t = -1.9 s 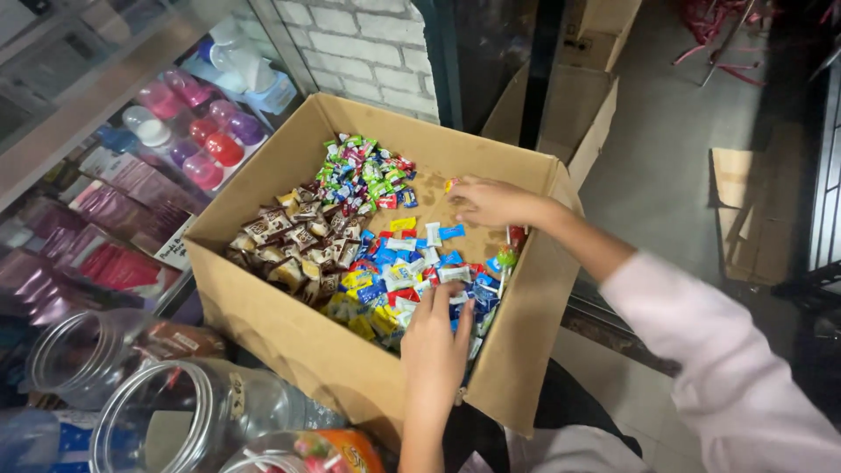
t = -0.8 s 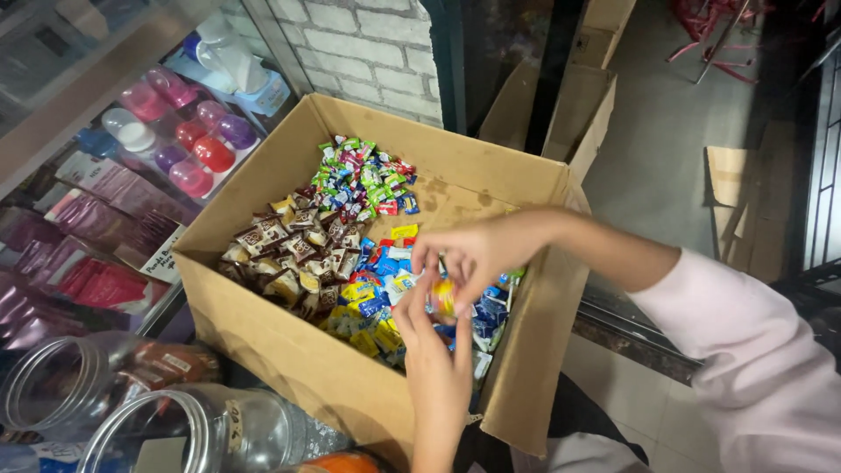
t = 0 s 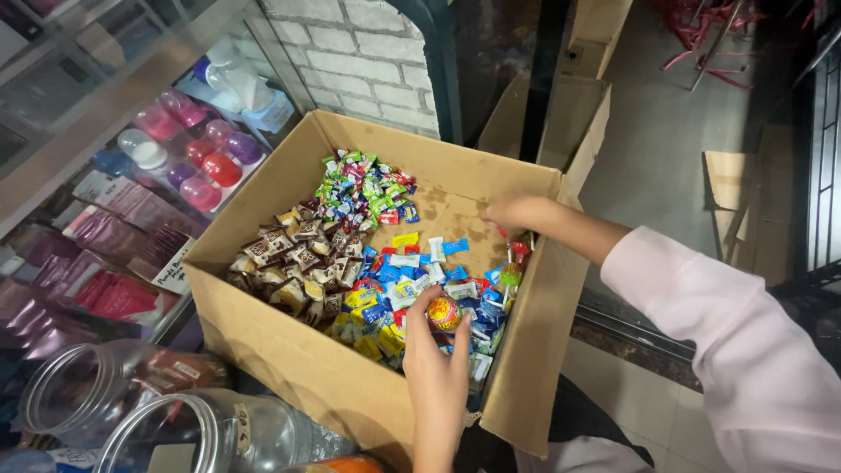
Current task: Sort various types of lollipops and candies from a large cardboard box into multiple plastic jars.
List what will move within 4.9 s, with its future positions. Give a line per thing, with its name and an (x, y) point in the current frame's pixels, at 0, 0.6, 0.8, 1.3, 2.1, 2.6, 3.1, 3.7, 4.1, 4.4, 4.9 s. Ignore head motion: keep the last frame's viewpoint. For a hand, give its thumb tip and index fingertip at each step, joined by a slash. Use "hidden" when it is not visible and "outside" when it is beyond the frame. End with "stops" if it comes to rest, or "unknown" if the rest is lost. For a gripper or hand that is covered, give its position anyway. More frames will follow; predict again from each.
orange-yellow lollipop: (443, 314) (438, 313) (442, 311) (419, 374) hidden hidden hidden hidden hidden hidden hidden
red lollipop: hidden (512, 227) (505, 220) (502, 276) (453, 365) (395, 464) outside hidden hidden hidden hidden
red lollipop: (519, 250) (519, 250) (519, 250) (519, 250) (519, 250) (519, 250) (519, 250) (519, 250) (519, 250) (508, 267) (496, 246)
left hand: (467, 317)/(435, 290) (464, 317)/(432, 293) (465, 315)/(433, 289) (450, 379)/(402, 351) (422, 459)/(375, 427) outside/(369, 457) outside (466, 323)/(458, 306) (467, 327)/(455, 312) (467, 326)/(456, 311) (466, 324)/(450, 306)
right hand: (507, 235)/(498, 227) (513, 242)/(500, 229) (507, 239)/(498, 219) (508, 291)/(488, 266) (465, 375)/(439, 331) (490, 396)/(456, 358) (485, 347)/(465, 339) (506, 251)/(495, 241) (523, 262)/(511, 251) (528, 275)/(510, 264) (513, 285)/(499, 260)

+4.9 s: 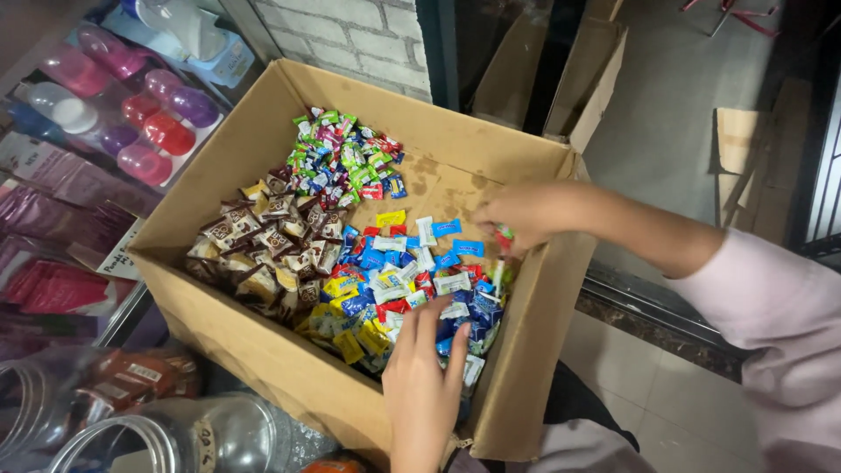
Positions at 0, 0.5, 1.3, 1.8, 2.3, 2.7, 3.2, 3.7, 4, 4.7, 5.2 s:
red lollipop: (503, 238) (452, 291) (466, 309) outside hidden hidden hidden hidden hidden hidden hidden
green lollipop: (503, 275) (503, 275) (516, 226) (499, 305) (458, 374) (430, 472) outside hidden hidden hidden hidden
green lollipop: (547, 237) (547, 237) (547, 237) (547, 237) (547, 237) (547, 237) (547, 237) (547, 237) (547, 237) (525, 215) (524, 230)
left hand: (464, 324)/(445, 302) (444, 320)/(438, 317) (442, 319)/(439, 321) (417, 424)/(410, 397) unknown
right hand: (513, 268)/(498, 239) (497, 280)/(458, 262) (519, 245)/(498, 227) (503, 309)/(476, 276) (466, 364)/(434, 328) (451, 461)/(402, 397) (486, 449)/(444, 398) (481, 379)/(455, 359) (497, 311)/(475, 298) (532, 211)/(521, 203) (535, 227)/(503, 206)

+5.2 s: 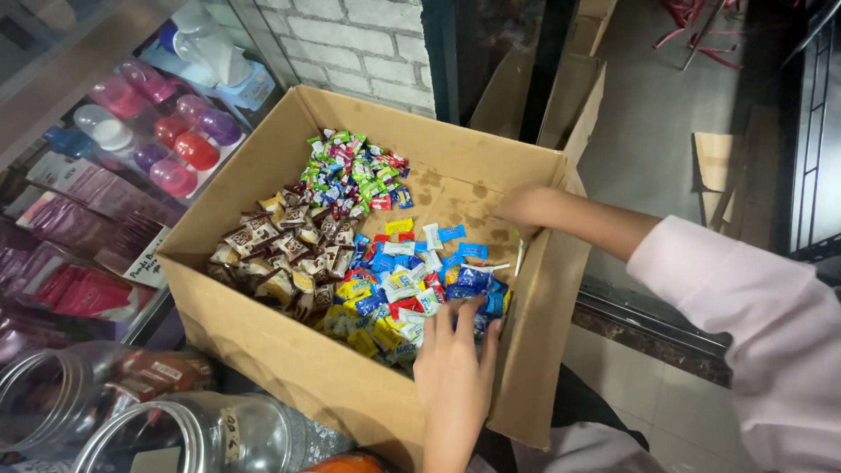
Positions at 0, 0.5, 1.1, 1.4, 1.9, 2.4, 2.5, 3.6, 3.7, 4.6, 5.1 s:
green lollipop: (523, 238) (464, 279) (455, 275) (447, 275) (436, 304) outside outside outside outside hidden hidden
red lollipop: (455, 273) (463, 266) (470, 260) (468, 259) (480, 268) (460, 285) (454, 290) hidden hidden hidden hidden
orange-label lollipop jar: (342, 465) (342, 465) (342, 465) (342, 465) (342, 465) (342, 465) (342, 465) outside outside outside outside
left hand: (495, 321)/(477, 302) (471, 313)/(464, 319) (457, 310)/(462, 324) (450, 312)/(458, 326) (431, 351)/(449, 350) outside outside outside outside outside outside
right hand: (534, 235)/(503, 217) (486, 298)/(453, 268) (497, 266)/(502, 261) (475, 242)/(482, 236) (528, 233)/(519, 234) (514, 242)/(505, 252) (509, 245)/(500, 256) (386, 353)/(372, 347) (416, 310)/(404, 306) (465, 281)/(460, 263) (467, 276)/(462, 263)

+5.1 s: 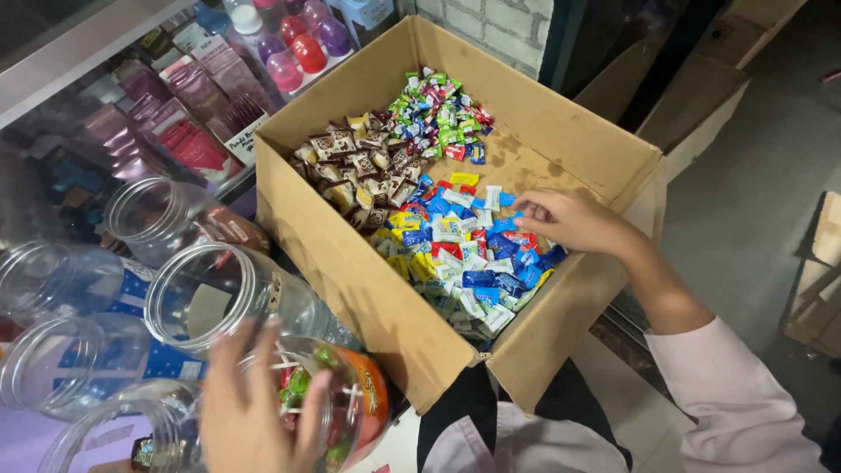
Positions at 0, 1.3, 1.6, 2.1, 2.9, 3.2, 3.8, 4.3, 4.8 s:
left hand: (312, 375)/(272, 334) (468, 264)/(451, 240) (464, 260)/(451, 247) (461, 260)/(453, 246) (461, 279)/(448, 257) (465, 284)/(449, 258) (469, 266)/(453, 248) (473, 294)/(453, 266) (475, 273)/(450, 250)
right hand: (519, 224)/(518, 213) (509, 248)/(509, 221) (511, 240)/(512, 218) (515, 250)/(512, 228) (510, 257)/(504, 230) (506, 264)/(503, 233) (513, 245)/(508, 220) (519, 278)/(504, 251) (521, 268)/(501, 243)

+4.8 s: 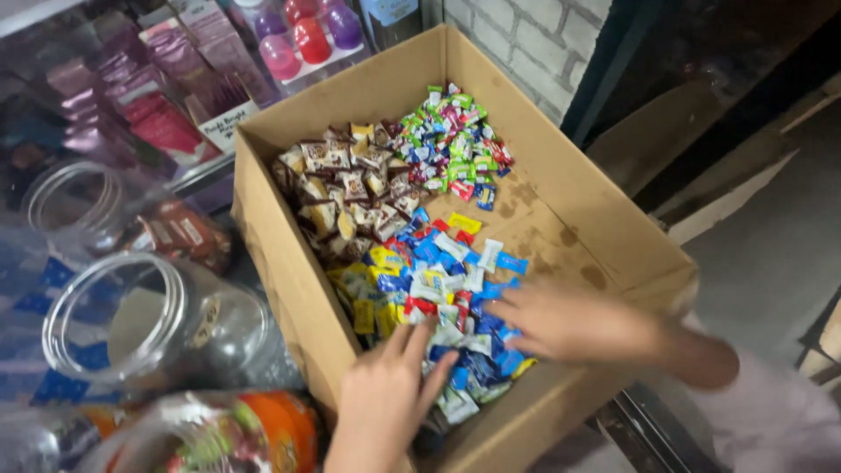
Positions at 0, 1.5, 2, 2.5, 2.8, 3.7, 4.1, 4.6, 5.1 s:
white-green wrapped candy: hidden (433, 285) (422, 279) (420, 287) (419, 372) outside outside outside (75, 375)
empty clear jar with price tape: (164, 322) (164, 322) (164, 322) (164, 322) (164, 322) (164, 322) (128, 364) (11, 306) (4, 260)
orange-label lollipop jar: (217, 436) (217, 436) (217, 436) (217, 436) (217, 436) outside outside outside (92, 414)
left hand: (453, 355)/(429, 319) (432, 303)/(414, 270) (426, 290)/(408, 276) (421, 294)/(408, 278) (415, 388)/(404, 366) outside outside outside (89, 372)/(40, 388)
right hand: (508, 344)/(491, 307) (439, 294)/(430, 283) (464, 281)/(441, 262) (458, 271)/(448, 264) (438, 273)/(426, 267) (327, 311)/(292, 297) (174, 358)/(96, 355) (164, 320)/(94, 286) (206, 264)/(141, 199)

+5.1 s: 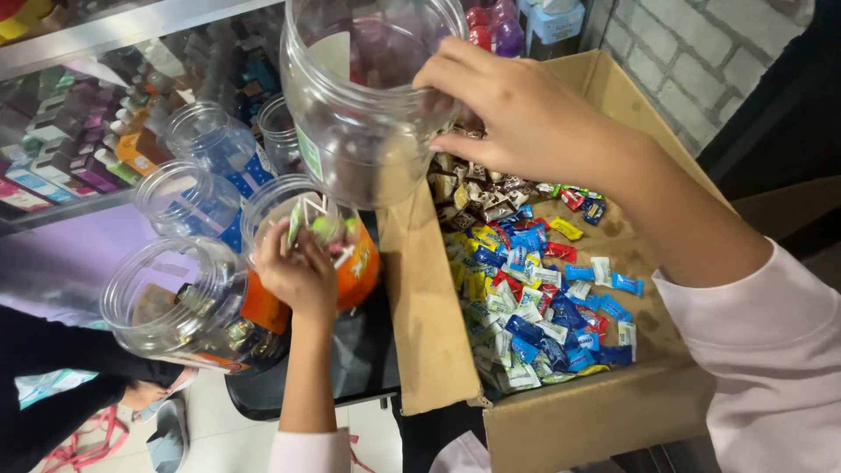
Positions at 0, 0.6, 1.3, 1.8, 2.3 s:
white-green wrapped candy: (294, 226) (219, 278) (292, 350) (472, 285) (478, 279)
empty clear jar with price tape: (368, 99) (381, 174) (333, 301) (331, 326) (331, 326)
orange-label lollipop jar: (313, 243) (316, 209) stops
left hand: (300, 229)/(277, 224) (235, 283)/(210, 278) (295, 355)/(252, 357) (475, 295)/(463, 272) (488, 291)/(481, 268)
right hand: (436, 150)/(427, 92) (457, 210)/(440, 161) (385, 320)/(351, 296) (473, 257)/(450, 245) (515, 271)/(484, 249)

